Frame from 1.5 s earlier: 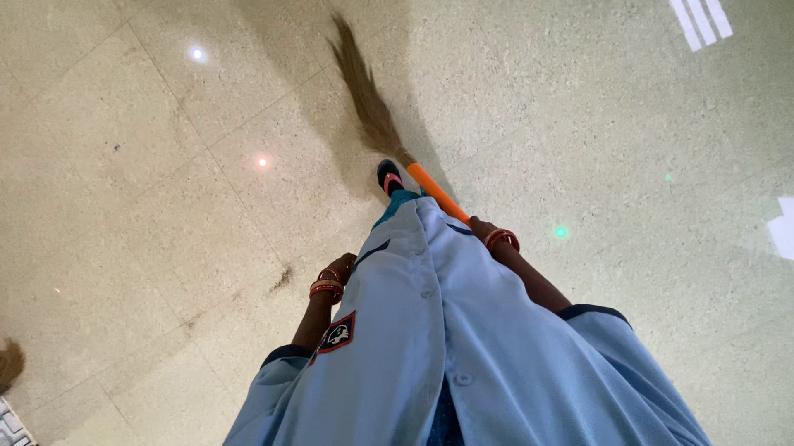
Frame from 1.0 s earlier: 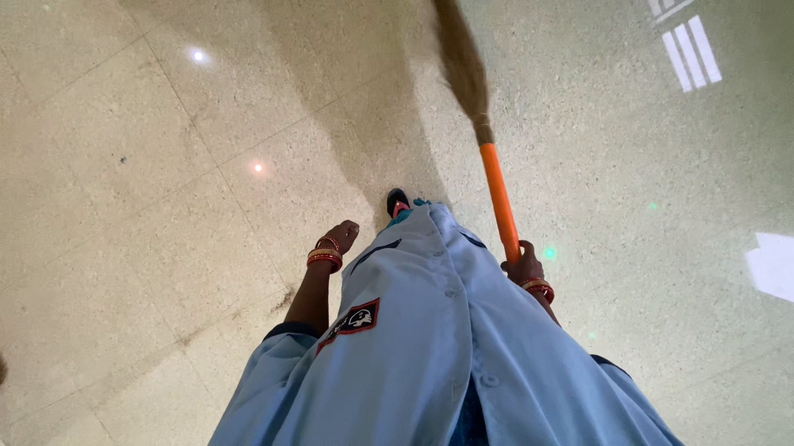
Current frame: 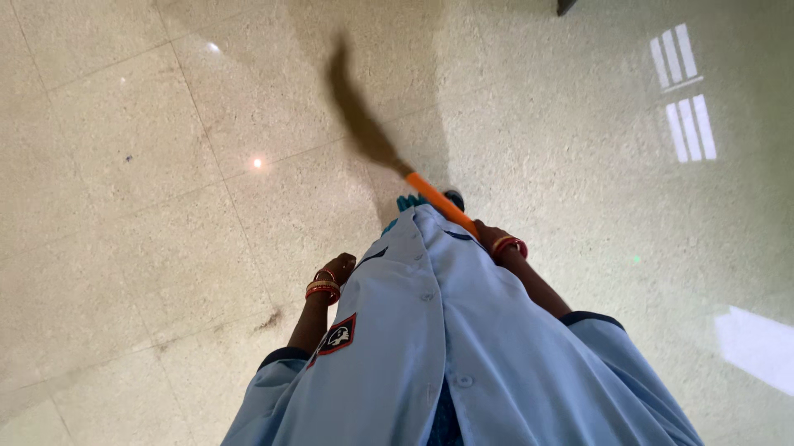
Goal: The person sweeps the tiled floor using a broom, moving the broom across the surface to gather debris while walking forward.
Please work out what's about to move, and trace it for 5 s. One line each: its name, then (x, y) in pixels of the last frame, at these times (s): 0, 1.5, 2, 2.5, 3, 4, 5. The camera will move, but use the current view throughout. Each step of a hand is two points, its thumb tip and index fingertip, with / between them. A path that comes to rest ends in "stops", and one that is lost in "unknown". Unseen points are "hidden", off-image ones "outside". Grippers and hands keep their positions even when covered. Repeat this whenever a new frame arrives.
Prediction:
grass broom with orange handle: (406, 171) (408, 117) (489, 33) (430, 39) (344, 92) (330, 37) outside
left hand: (357, 258)/(356, 255) (387, 230)/(386, 226) (364, 167)/(363, 168) (345, 174)/(344, 178) (354, 162)/(353, 167) (384, 152)/(384, 156) (329, 129)/(332, 135)
right hand: (475, 235)/(476, 223) (511, 179)/(497, 149) (513, 153)/(520, 137) (487, 115)/(490, 110) (458, 82)/(456, 77) (425, 34)/(424, 27) (405, 8)/outside

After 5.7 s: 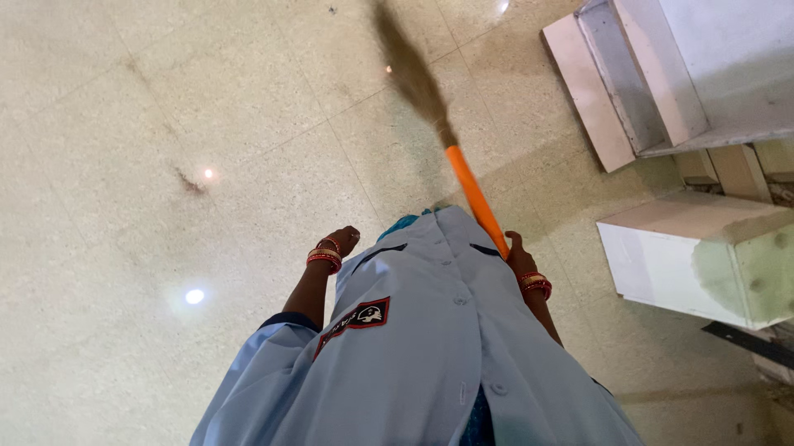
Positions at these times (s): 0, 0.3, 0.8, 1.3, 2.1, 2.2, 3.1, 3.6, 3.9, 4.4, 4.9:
grass broom with orange handle: (448, 139) (517, 133) (461, 117) (474, 102) (462, 121) (478, 143) (478, 216) (517, 173) (518, 110) (498, 181) (470, 189)
left hand: (361, 234)/(359, 234) (368, 243)/(366, 243) (400, 234)/(398, 234) (425, 262)/(421, 258) (443, 289)/(438, 288) (443, 297)/(439, 296) (483, 290)/(475, 289) (516, 265)/(508, 265) (521, 283)/(515, 283) (520, 278)/(514, 277) (522, 291)/(518, 290)
right hand: (494, 256)/(506, 236) (502, 229)/(513, 209) (514, 204)/(511, 179) (528, 197)/(538, 173) (539, 194)/(544, 190) (544, 206)/(549, 199) (591, 175)/(595, 170) (631, 136)/(622, 116) (616, 135)/(627, 122) (625, 158)/(601, 148) (567, 146)/(555, 128)

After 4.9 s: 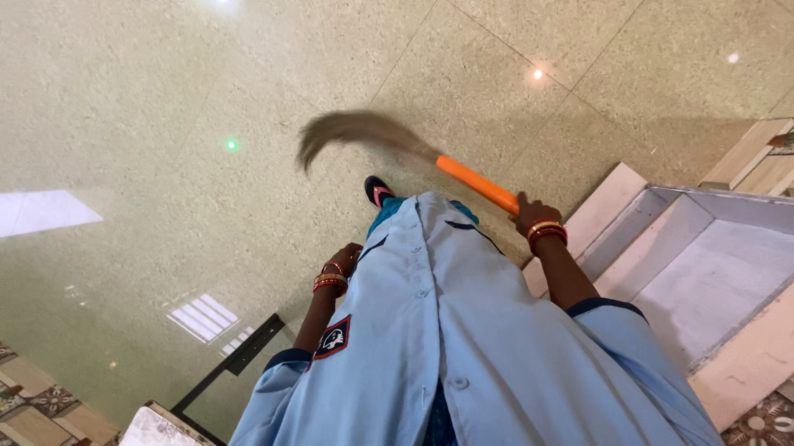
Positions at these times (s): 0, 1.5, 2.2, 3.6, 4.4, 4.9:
grass broom with orange handle: (431, 156) (409, 96) (412, 49) outside (349, 45) outside
left hand: (363, 249)/(363, 248) (318, 219)/(320, 219) (310, 214)/(312, 215) (316, 147)/(318, 147) (300, 156)/(303, 159) (297, 150)/(299, 153)
right hand: (510, 219)/(522, 202) (462, 179)/(475, 160) (448, 173)/(468, 141) (483, 124)/(511, 104) (433, 86)/(434, 65) (448, 85)/(471, 72)

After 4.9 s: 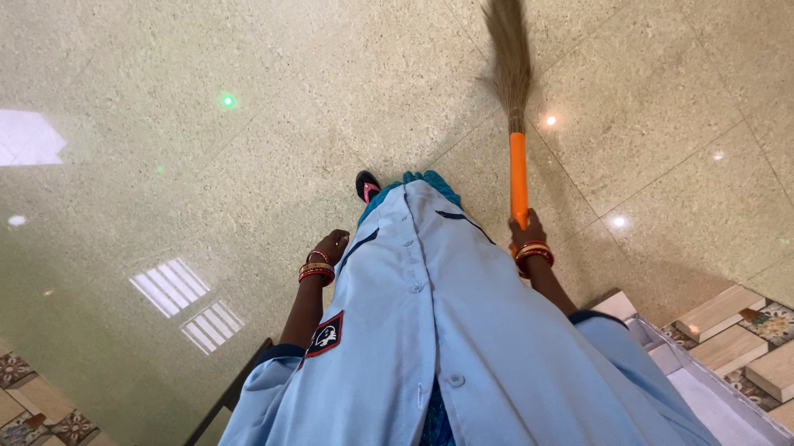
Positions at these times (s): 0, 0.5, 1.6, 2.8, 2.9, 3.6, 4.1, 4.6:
grass broom with orange handle: (516, 124) (414, 158) (483, 77) (435, 74) (434, 68) (335, 138) (408, 27) outside
left hand: (350, 234)/(349, 231) (349, 238)/(348, 235) (345, 244)/(345, 241) (315, 226)/(316, 224) (313, 222)/(314, 219) (314, 222)/(316, 220) (307, 192)/(309, 192) (314, 174)/(315, 175)
right hand: (508, 221)/(530, 210) (490, 224)/(502, 243) (472, 187)/(482, 181) (444, 167)/(458, 160) (441, 174)/(458, 161) (429, 166)/(414, 144) (462, 119)/(477, 96) (465, 133)/(486, 96)

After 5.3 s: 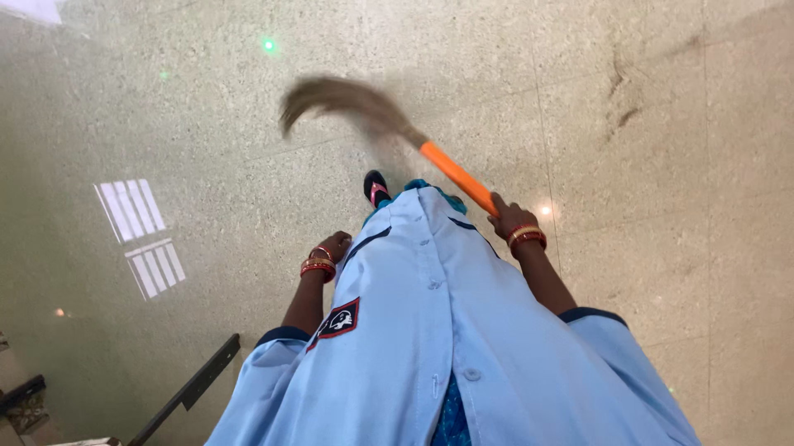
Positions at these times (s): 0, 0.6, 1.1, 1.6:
grass broom with orange handle: (418, 140) (558, 104) (552, 171) (553, 51)
left hand: (353, 237)/(352, 235) (329, 196)/(329, 194) (307, 190)/(308, 189) (319, 163)/(319, 162)
right hand: (490, 219)/(495, 196) (518, 180)/(517, 184) (523, 193)/(519, 202) (504, 154)/(526, 148)

